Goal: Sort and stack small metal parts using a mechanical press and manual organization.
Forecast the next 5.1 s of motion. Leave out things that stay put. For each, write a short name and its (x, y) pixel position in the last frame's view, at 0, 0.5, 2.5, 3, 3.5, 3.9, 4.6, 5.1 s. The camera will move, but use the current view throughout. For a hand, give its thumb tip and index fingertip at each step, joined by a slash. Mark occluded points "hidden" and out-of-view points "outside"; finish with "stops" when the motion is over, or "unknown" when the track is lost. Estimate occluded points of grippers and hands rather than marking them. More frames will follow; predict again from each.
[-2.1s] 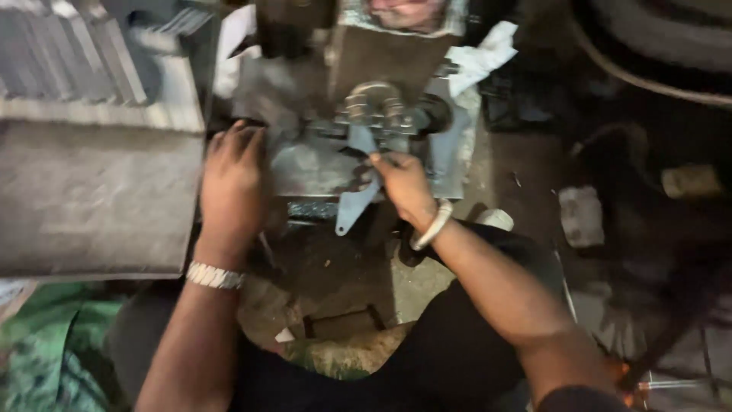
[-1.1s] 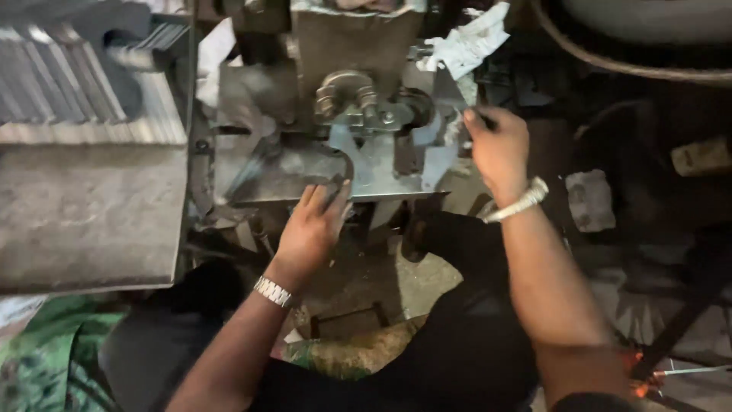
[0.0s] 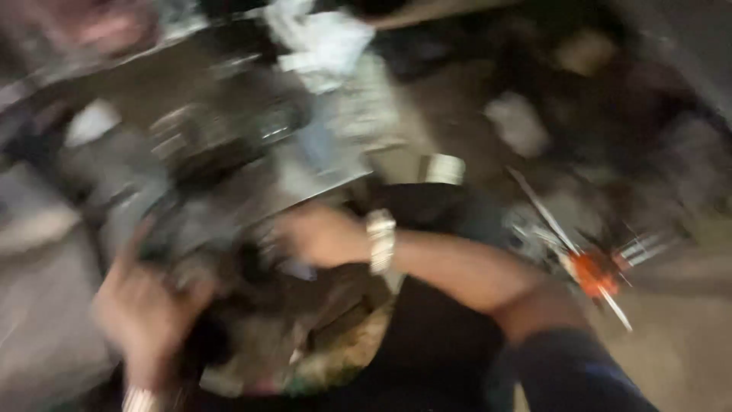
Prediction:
notched flat metal plate: (280, 246) (280, 200) hidden hidden hidden (282, 203) (285, 262) (286, 272)
left hand: (200, 276)/(168, 246) (147, 248)/(116, 222) (330, 204)/(325, 177) (310, 187)/(297, 163) unknown
right hand: (280, 241)/(272, 233) (270, 181)/(271, 194) unknown

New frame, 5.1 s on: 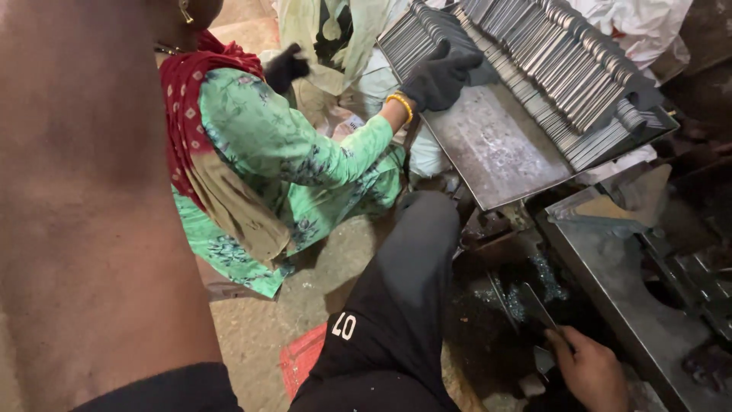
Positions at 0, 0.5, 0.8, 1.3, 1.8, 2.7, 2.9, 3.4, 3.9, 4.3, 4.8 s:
notched flat metal plate: (544, 316) (557, 307) (612, 346) (637, 330) (638, 332) (648, 355) (633, 352) outside outside outside hidden
rust-stained notched metal plate: (635, 204) (635, 204) (635, 204) (635, 204) (632, 241) (626, 312) (644, 331) (638, 312) (648, 318) (643, 316) (619, 337)
rust-stained notched metal plate: hidden hidden hidden hidden hidden hidden outside outside outside outside (693, 235)
left hand: (357, 112)/(353, 55) (398, 168)/(405, 120) (568, 294)/(561, 280) (608, 259)/(624, 251) (587, 245)/(603, 236) (592, 344)/(629, 346) (590, 327)/(629, 330) (594, 323)/(632, 317) (604, 324)/(639, 316) (621, 329)/(647, 324) (581, 231)/(602, 226)
right hand: (552, 336)/(551, 333) (565, 336)/(574, 332) (621, 358)/(630, 364) (645, 331)/(626, 328) (605, 331)/(600, 327) (638, 364)/(631, 359) (642, 359)/(632, 357) outside outside (621, 343)/(641, 322) (640, 342)/(640, 335)

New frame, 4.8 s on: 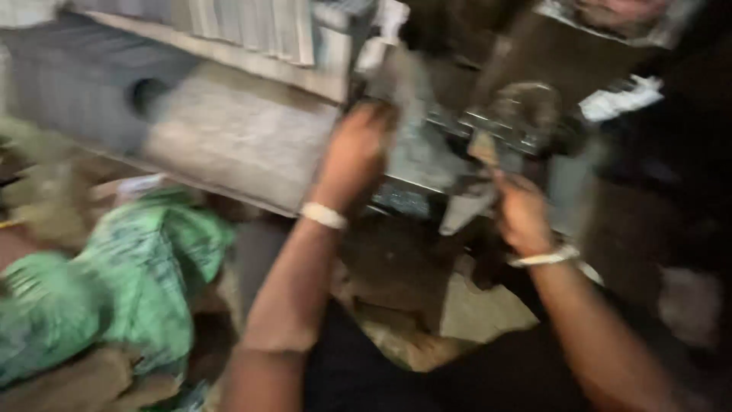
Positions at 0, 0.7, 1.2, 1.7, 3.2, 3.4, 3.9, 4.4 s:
rust-stained notched metal plate: (486, 187) (521, 160) (519, 192) (591, 145) hidden hidden hidden hidden
rust-stained notched metal plate: (435, 106) (409, 116) (465, 190) (468, 167) (529, 164) (518, 161) (481, 195) (485, 194)
left hand: (385, 138)/(396, 120) (424, 159)/(434, 130) (452, 220)/(476, 206) (441, 222)/(449, 206) (439, 145)/(434, 105) (410, 143)/(416, 120) (381, 148)/(395, 122) (452, 229)/(470, 211)
right hand: (499, 181)/(496, 175) (529, 168)/(531, 165) (544, 159)/(540, 163) (608, 143)/(611, 143) (542, 139)/(540, 135) (530, 153)/(519, 157) (495, 185)/(487, 180) (499, 174)/(487, 177)

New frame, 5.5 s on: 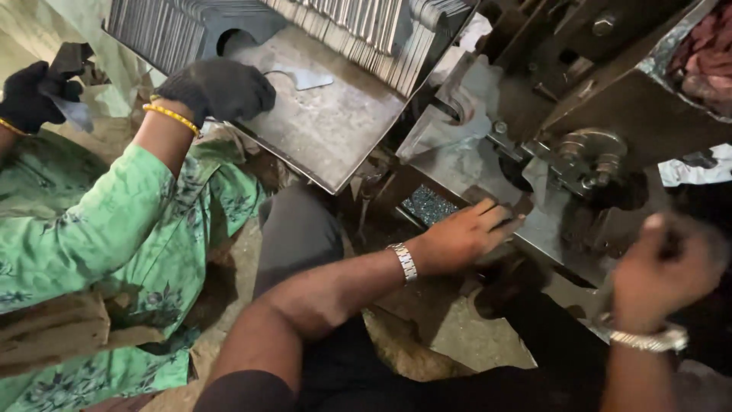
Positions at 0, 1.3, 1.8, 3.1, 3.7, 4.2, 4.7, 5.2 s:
notched flat metal plate: (540, 200) (529, 210) (551, 234) (672, 215) (672, 215) (672, 215) hidden hidden
notched flat metal plate: hidden (489, 107) (540, 197) (537, 216) (530, 214) (532, 213) (678, 245) (671, 215)
notched flat metal plate: hidden hidden hidden hidden (495, 113) (519, 131) (553, 207) (547, 205)
left hand: (488, 244)/(520, 218) (458, 141)/(471, 117) (491, 228)/(512, 207) (508, 248)/(528, 217) (463, 149)/(471, 121) (479, 175)/(492, 158) (513, 242)/(537, 219) (506, 238)/(533, 214)
right hand: (649, 228)/(654, 224) (545, 193)/(527, 196) (566, 221)/(561, 217) (523, 248)/(533, 217) (545, 191)/(530, 201) (548, 199)/(538, 203) (676, 242)/(685, 245) (675, 190)/(688, 187)

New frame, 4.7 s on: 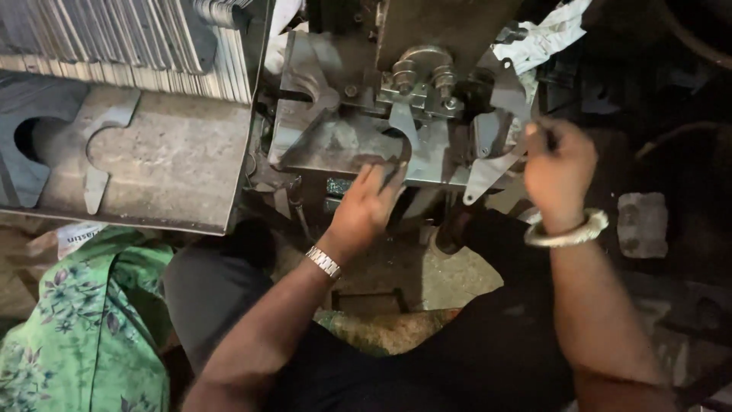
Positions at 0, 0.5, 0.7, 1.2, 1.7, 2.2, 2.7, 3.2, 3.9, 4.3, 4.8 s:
notched flat metal plate: (515, 137) (495, 114) (495, 114) (495, 114) (495, 114) (495, 114) (495, 114) (495, 114) hidden hidden hidden
notched flat metal plate: (412, 149) (405, 150) (407, 156) (376, 188) (386, 192) (402, 166) (399, 160) (418, 184) (494, 112) stops
notched flat metal plate: hidden hidden hidden hidden hidden (309, 93) (316, 98) (391, 154) (402, 153) (394, 149) (400, 178)
left hand: (395, 198)/(403, 167) (388, 198)/(397, 165) (391, 199)/(399, 169) (322, 180)/(317, 140) (299, 139)/(292, 110) (297, 138)/(293, 109) (316, 148)/(314, 117) (374, 202)/(381, 175) (385, 203)/(394, 170) (388, 198)/(392, 171) (290, 142)/(282, 113)
right hand: (525, 128)/(534, 126) (504, 80)/(514, 72) (472, 138)/(473, 130) (405, 207)/(400, 193) (399, 167)/(390, 179) (414, 144)/(402, 153) (409, 136)/(400, 147) (433, 163)/(434, 164) (511, 94)/(527, 85) (409, 183)/(400, 153) (407, 165)/(398, 171)

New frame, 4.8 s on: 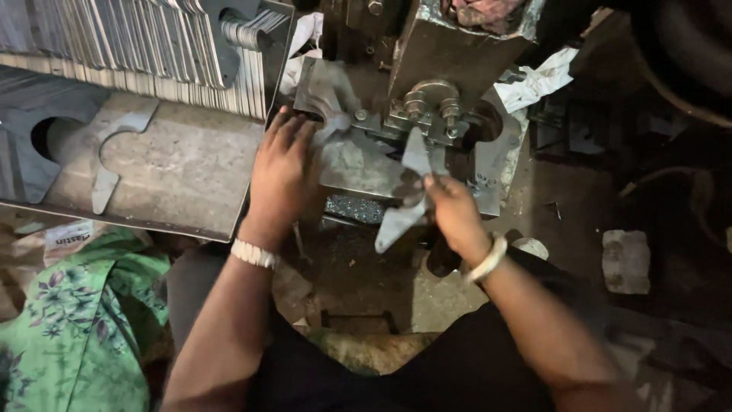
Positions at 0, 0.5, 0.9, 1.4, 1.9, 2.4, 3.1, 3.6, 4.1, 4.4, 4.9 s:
notched flat metal plate: (414, 192) (413, 180) (411, 187) (513, 143) (505, 136) (505, 136) (505, 136) (505, 136) hidden hidden hidden
notched flat metal plate: hidden (339, 107) (405, 164) (419, 167) (422, 169) (394, 214) (411, 174) (414, 195) (511, 140) (501, 131) (501, 131)
notched flat metal plate: hidden hidden hidden hidden hidden hidden (337, 101) (402, 165) (420, 164) (419, 161) (405, 158)
left hand: (318, 150)/(315, 123) (324, 143)/(322, 122) (375, 207)/(385, 183) (408, 205)/(410, 180) (407, 207)/(410, 181) (385, 220)/(385, 182) (321, 143)/(319, 116) (376, 208)/(384, 185) (407, 206)/(413, 177) (407, 205)/(413, 177) (397, 209)/(405, 183)
right hand: (420, 181)/(411, 186) (423, 158)/(413, 166) (427, 170)/(421, 172) (532, 123)/(535, 121) (484, 157)/(492, 149) (421, 212)/(419, 197) (420, 151)/(408, 159) (429, 183)/(425, 181) (527, 122)/(529, 114) (525, 115)/(538, 102) (408, 199)/(402, 169)

